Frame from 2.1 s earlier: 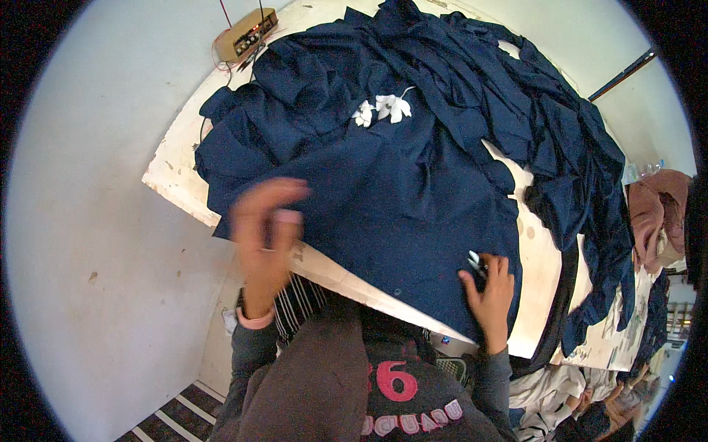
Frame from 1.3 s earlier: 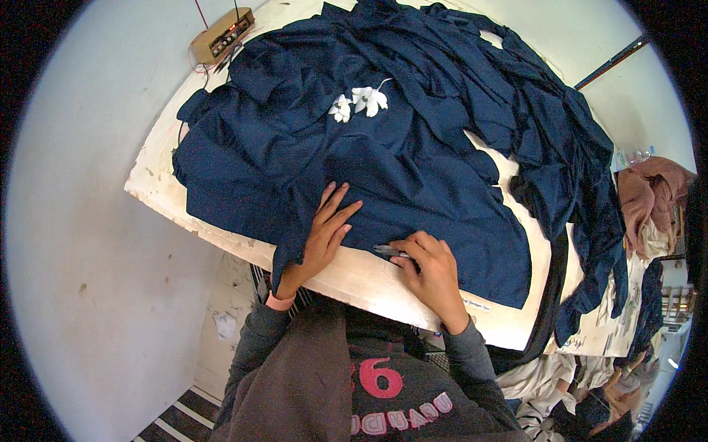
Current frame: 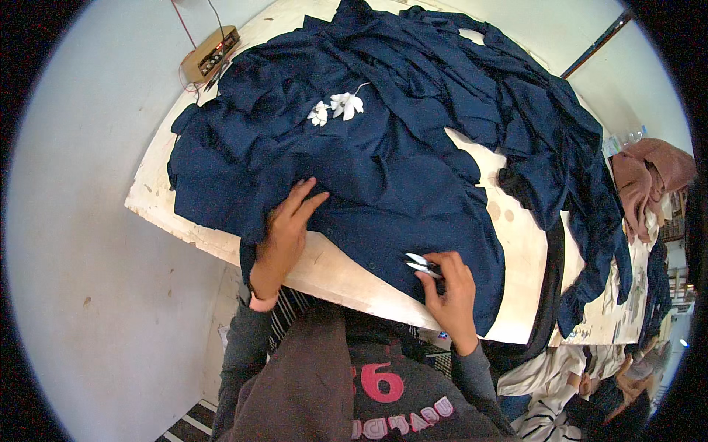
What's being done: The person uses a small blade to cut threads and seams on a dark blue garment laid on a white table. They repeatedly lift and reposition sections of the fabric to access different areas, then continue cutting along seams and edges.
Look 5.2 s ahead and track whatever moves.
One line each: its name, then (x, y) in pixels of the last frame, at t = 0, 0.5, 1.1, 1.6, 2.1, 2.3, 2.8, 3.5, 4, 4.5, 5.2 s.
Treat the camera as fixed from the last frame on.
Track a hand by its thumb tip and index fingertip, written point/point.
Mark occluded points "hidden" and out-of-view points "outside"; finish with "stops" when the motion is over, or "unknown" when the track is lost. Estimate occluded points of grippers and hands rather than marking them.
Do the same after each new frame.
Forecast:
small metal thread snips: (425, 265) (435, 268) (420, 269) (395, 268) (388, 267) (390, 267) (412, 296) (407, 275) (416, 281) (448, 289) (499, 284)
left hand: (306, 219)/(329, 198) (391, 254)/(376, 216) (389, 264)/(391, 234) (396, 285)/(378, 214) (394, 285)/(373, 210) (395, 284)/(372, 209) (379, 246)/(374, 204) (393, 288)/(384, 233) (393, 288)/(384, 233) (405, 302)/(406, 264) (401, 265)/(406, 241)
right hand: (419, 274)/(426, 260) (426, 274)/(435, 260) (415, 276)/(424, 263) (400, 275)/(402, 264) (393, 273)/(397, 265) (393, 272)/(397, 264) (404, 305)/(409, 284) (408, 282)/(413, 270) (407, 295)/(416, 278) (425, 284)/(431, 272) (460, 274)/(466, 259)

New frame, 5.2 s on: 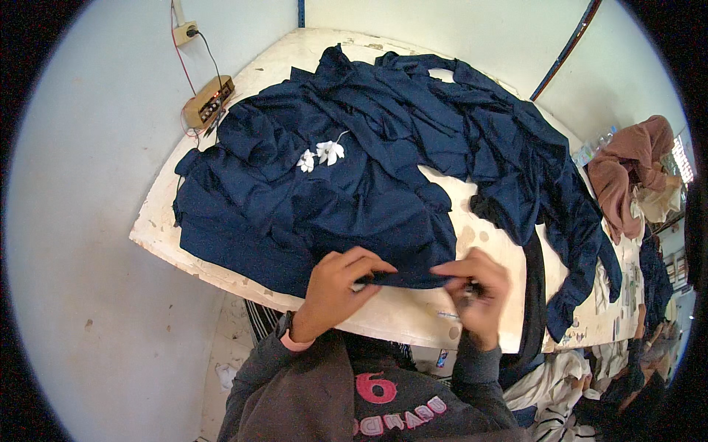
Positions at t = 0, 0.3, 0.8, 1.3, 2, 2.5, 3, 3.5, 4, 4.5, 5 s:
small metal thread snips: (470, 288) (452, 275) (395, 249) (400, 256) hidden hidden (463, 239) (412, 288) (410, 283) (319, 248) (331, 245)
dark blue garment with white flower: (321, 218) (321, 216) (321, 214) (323, 210) (372, 237) (364, 274) (349, 240) (339, 243) (336, 241) (327, 227) (326, 224)
left hand: (385, 285)/(387, 263) (399, 278)/(402, 254) (374, 258)/(379, 248) (366, 255)/(361, 256) (287, 244)/(292, 217) (197, 234)/(199, 204) (339, 224)/(330, 171) (319, 282)/(289, 247) (294, 256)/(292, 254) (291, 249)/(287, 247) (186, 277)/(190, 272)
right hand: (435, 285)/(438, 270) (413, 275)/(428, 268) (399, 259)/(405, 243) (401, 263)/(409, 250) (601, 303)/(605, 294) (609, 254)/(607, 256) (449, 240)/(454, 216) (404, 284)/(402, 268) (396, 289)/(403, 269) (309, 255)/(331, 248) (316, 257)/(331, 240)

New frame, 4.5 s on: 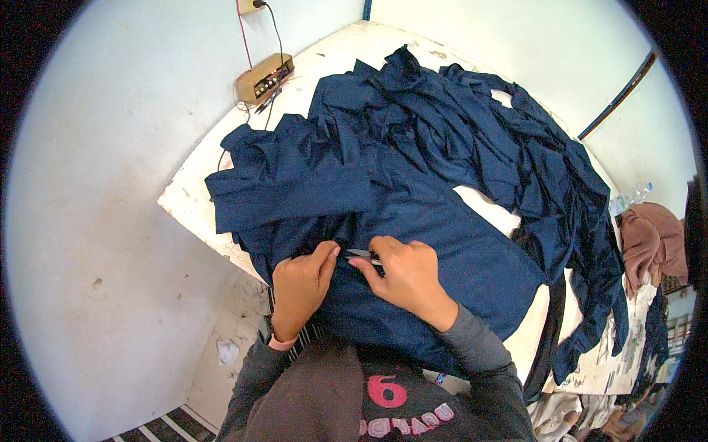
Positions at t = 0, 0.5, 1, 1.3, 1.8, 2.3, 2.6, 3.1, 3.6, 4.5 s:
small metal thread snips: (366, 256) (380, 257) (431, 258) (640, 308) (583, 225) (451, 239) (374, 213) (403, 206) (396, 247) (425, 251)
dark blue garment with white flower: (378, 238) (378, 235) (369, 247) (449, 217) (434, 218) (426, 232) (426, 217) (423, 229) (426, 225) (432, 229)
left hand: (336, 252)/(331, 249) (217, 261)/(222, 255) (281, 235)/(258, 201) (262, 192)/(264, 171) (281, 92)/(281, 74) (359, 212)/(358, 192) (346, 234)/(335, 211) (371, 232)/(362, 220) (370, 245)/(362, 217) (389, 257)/(387, 242)
right hand: (355, 262)/(378, 258) (363, 266)/(380, 251) (430, 253)/(421, 240) (640, 278)/(647, 275) (588, 236)/(593, 229) (457, 240)/(440, 219) (373, 218)/(352, 196) (381, 201)/(380, 197) (382, 241)/(387, 228) (415, 243)/(409, 230)

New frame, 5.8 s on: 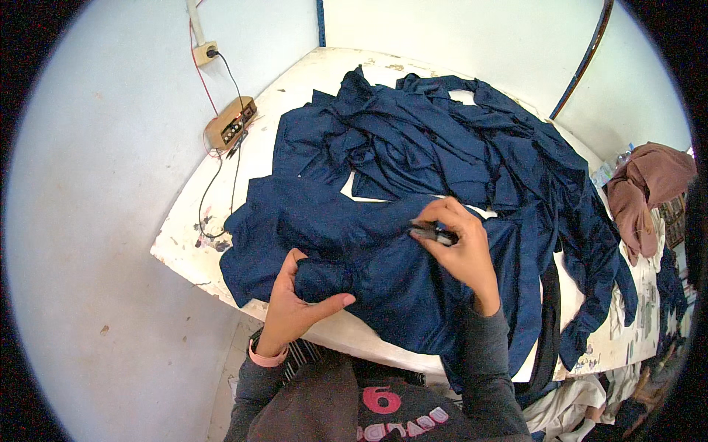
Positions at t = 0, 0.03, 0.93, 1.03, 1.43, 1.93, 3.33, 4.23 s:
small metal thread snips: (434, 232) (430, 234) (407, 263) (401, 271) (389, 276) (386, 267) (380, 312) (404, 317)
dark blue garment with white flower: (393, 263) (393, 264) (389, 264) (389, 262) (385, 259) (371, 261) (373, 265) (380, 271)
left hand: (350, 300)/(320, 260) (354, 299)/(323, 259) (356, 305)/(364, 250) (356, 306)/(366, 251) (353, 305)/(353, 246) (317, 298)/(290, 245) (325, 304)/(328, 300) (284, 242)/(267, 225)
right hand: (415, 236)/(420, 222) (411, 240)/(415, 222) (388, 271)/(408, 255) (385, 280)/(402, 265) (369, 282)/(386, 271) (359, 277)/(372, 278) (385, 293)/(386, 294) (401, 324)/(384, 318)

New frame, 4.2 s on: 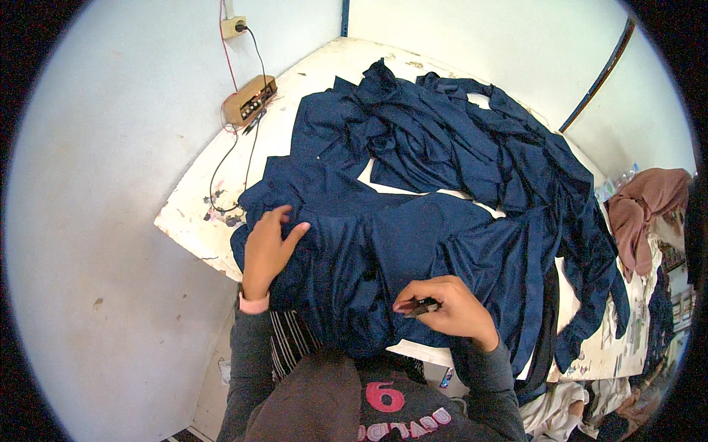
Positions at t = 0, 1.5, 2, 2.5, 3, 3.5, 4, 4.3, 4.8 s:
small metal thread snips: (419, 306) hidden (478, 222) (372, 259) (369, 274) (361, 277) (346, 277) (344, 279) (341, 285)
dark blue garment with white flower: (398, 260) (424, 256) (408, 254) (420, 255) (425, 257) (424, 255) (423, 255) stops
left hand: (302, 224)/(286, 205) (178, 234)/(176, 225) (318, 264)/(315, 247) (325, 276)/(320, 269) (329, 282)/(327, 269) (328, 284)/(324, 280) (332, 288)/(325, 283) stops
right hand: (415, 313)/(401, 306) (598, 212)/(601, 204) (454, 222)/(458, 202) (347, 268)/(361, 244) (353, 276)/(366, 268) (349, 288)/(358, 268) (348, 290)/(352, 268) (350, 293)/(354, 271) (345, 296)/(348, 277)

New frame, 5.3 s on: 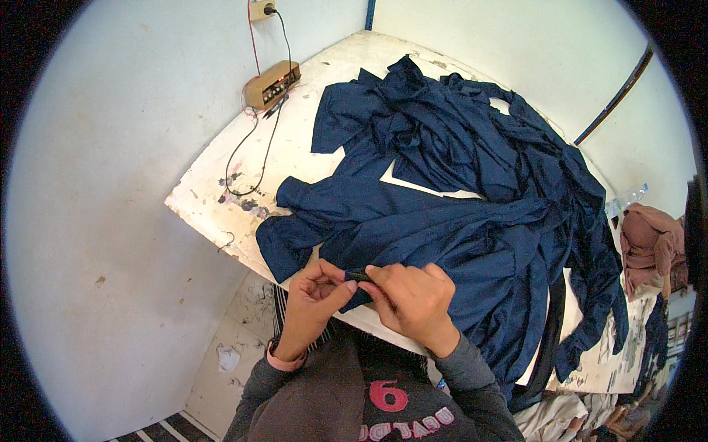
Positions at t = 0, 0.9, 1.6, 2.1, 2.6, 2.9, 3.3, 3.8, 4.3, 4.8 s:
small metal thread snips: (360, 277) (470, 165) (458, 226) (435, 239) (477, 205) (473, 237) hidden hidden hidden hidden
dark blue garment with white flower: (442, 256) (440, 259) (436, 262) (436, 268) (434, 255) (415, 234) (435, 261) (394, 222) (392, 241) (391, 239)
left hand: (352, 286)/(344, 277) (374, 280)/(370, 258) (392, 266)/(397, 235) (387, 270)/(389, 240) (365, 251)/(363, 229) (178, 201)/(173, 186) (142, 279)/(125, 255) (202, 225)/(179, 216) (254, 266)/(252, 267) (266, 283)/(259, 280)
right hand: (365, 289)/(371, 274) (443, 157)/(442, 161) (428, 225)/(431, 225) (405, 242)/(410, 246) (462, 209)/(457, 219) (461, 240)/(483, 198) (593, 247)/(594, 242) (482, 110)/(483, 92) (526, 276)/(526, 265) (512, 265)/(519, 250)

